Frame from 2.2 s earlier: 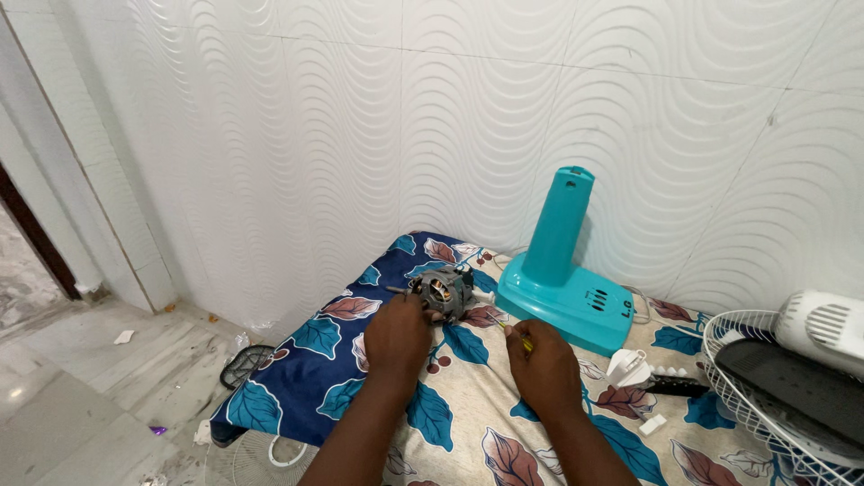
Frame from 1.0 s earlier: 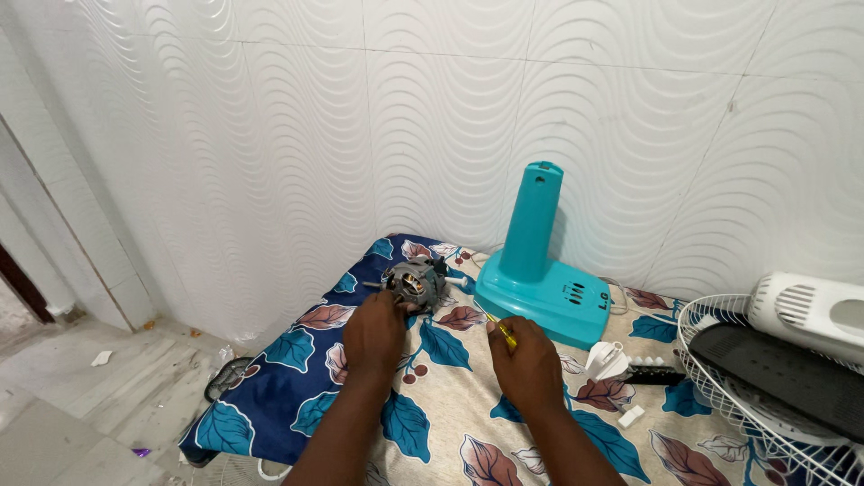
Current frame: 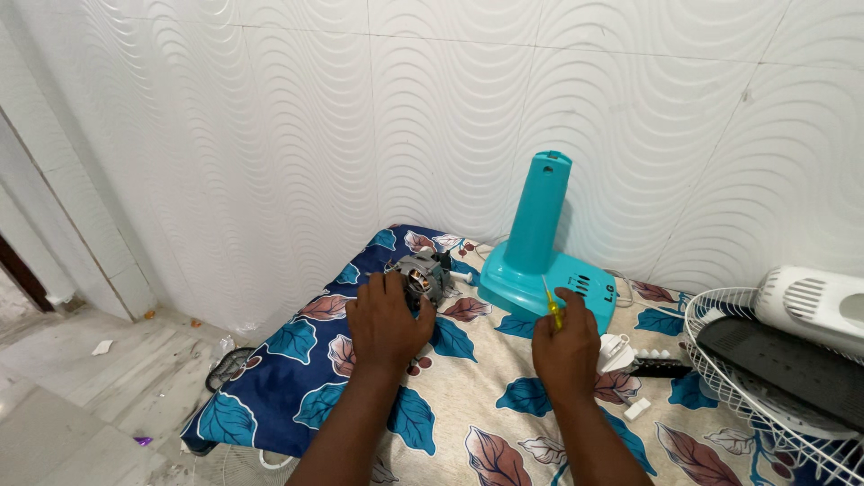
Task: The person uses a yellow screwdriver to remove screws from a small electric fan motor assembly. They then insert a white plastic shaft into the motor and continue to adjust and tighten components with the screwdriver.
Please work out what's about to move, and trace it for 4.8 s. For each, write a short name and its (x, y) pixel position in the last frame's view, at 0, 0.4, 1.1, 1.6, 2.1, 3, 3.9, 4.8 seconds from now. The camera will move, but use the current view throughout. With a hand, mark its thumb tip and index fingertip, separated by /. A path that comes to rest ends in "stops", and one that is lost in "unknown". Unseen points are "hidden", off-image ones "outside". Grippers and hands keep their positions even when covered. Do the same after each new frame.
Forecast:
yellow screwdriver: (553, 309) (564, 309) (571, 310) (580, 310) (585, 310) (577, 312) (565, 312) (583, 306)
left hand: (424, 300)/(401, 284) (424, 299)/(401, 285) (425, 300)/(404, 287) (428, 298)/(407, 282) (428, 298)/(409, 283) (438, 302)/(424, 280) (564, 221)/(508, 170) (520, 341)/(516, 298)
right hand: (549, 315)/(560, 290) (545, 314)/(570, 290) (557, 309)/(566, 296) (568, 323)/(582, 315) (581, 307)/(589, 304) (570, 313)/(581, 316) (557, 318)/(567, 322) (578, 306)/(586, 300)

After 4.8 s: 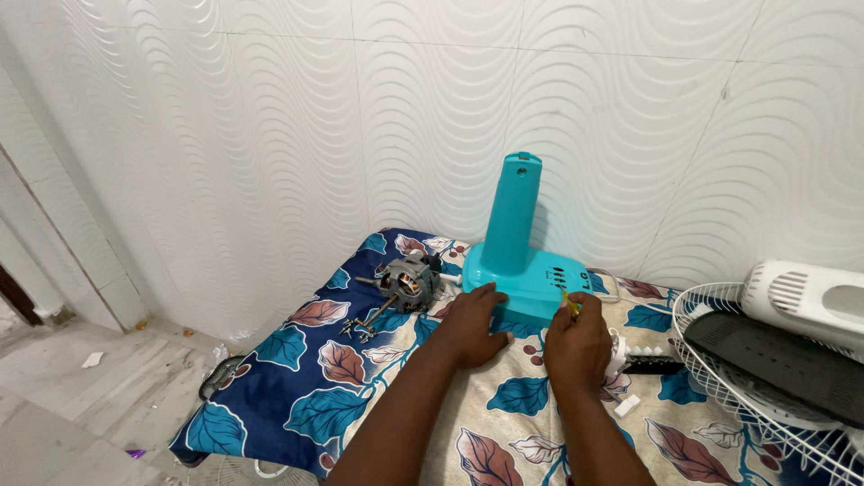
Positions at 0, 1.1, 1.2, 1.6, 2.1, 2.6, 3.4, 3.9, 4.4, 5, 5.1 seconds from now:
yellow screwdriver: (568, 304) (552, 303) (551, 301) (555, 306) (566, 314) (575, 315) (562, 316) (550, 322) (528, 326) (490, 357) (490, 357)
teal fan base with column: (517, 262) (525, 259) (525, 258) (535, 253) (541, 259) (543, 260) (534, 266) (539, 259) stops
white plastic neck bracket: (617, 352) (617, 352) (617, 352) (617, 352) (617, 352) (617, 352) (617, 352) (617, 352) (617, 352) (602, 335) (594, 339)
left hand: (508, 341)/(503, 298) (518, 312)/(469, 251) (527, 297)/(470, 232) (543, 257)/(495, 196) (516, 257)/(500, 218) (506, 289)/(490, 245) (484, 316)/(453, 273) (473, 304)/(442, 271) stops
right hand: (564, 304)/(572, 297) (546, 315)/(556, 311) (545, 318)/(550, 317) (540, 317)/(544, 330) (555, 312)/(569, 309) (559, 310)/(573, 307) (550, 312)/(563, 312) (539, 319)/(559, 321) (531, 343)/(549, 348) (587, 342)/(623, 323) (584, 344)/(614, 313)

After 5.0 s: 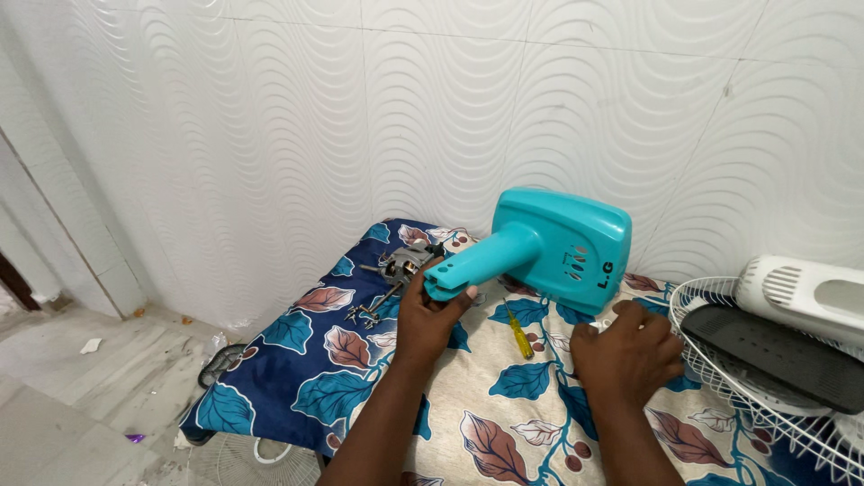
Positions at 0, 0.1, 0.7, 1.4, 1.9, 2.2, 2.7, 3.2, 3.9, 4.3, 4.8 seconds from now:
white plastic neck bracket: (603, 325) (595, 330) (519, 334) (518, 329) (512, 326) (507, 316) (486, 309) (474, 319) stops
left hand: (473, 290)/(446, 259) (475, 292)/(446, 261) (477, 294)/(450, 261) (472, 297)/(439, 275) (462, 299)/(444, 273) (464, 297)/(434, 273) (462, 298)/(446, 271) (452, 295)/(449, 270) (447, 296)/(453, 276) (449, 297)/(456, 284) (453, 300)/(457, 286)
right hand: (588, 333)/(624, 314) (585, 335)/(615, 305) (514, 356)/(514, 306) (510, 350)/(523, 300) (500, 351)/(505, 305) (487, 341)/(509, 291) (475, 338)/(497, 313) (472, 344)/(487, 312) (473, 344)/(489, 314) (468, 337)/(497, 316) (461, 344)/(488, 323)

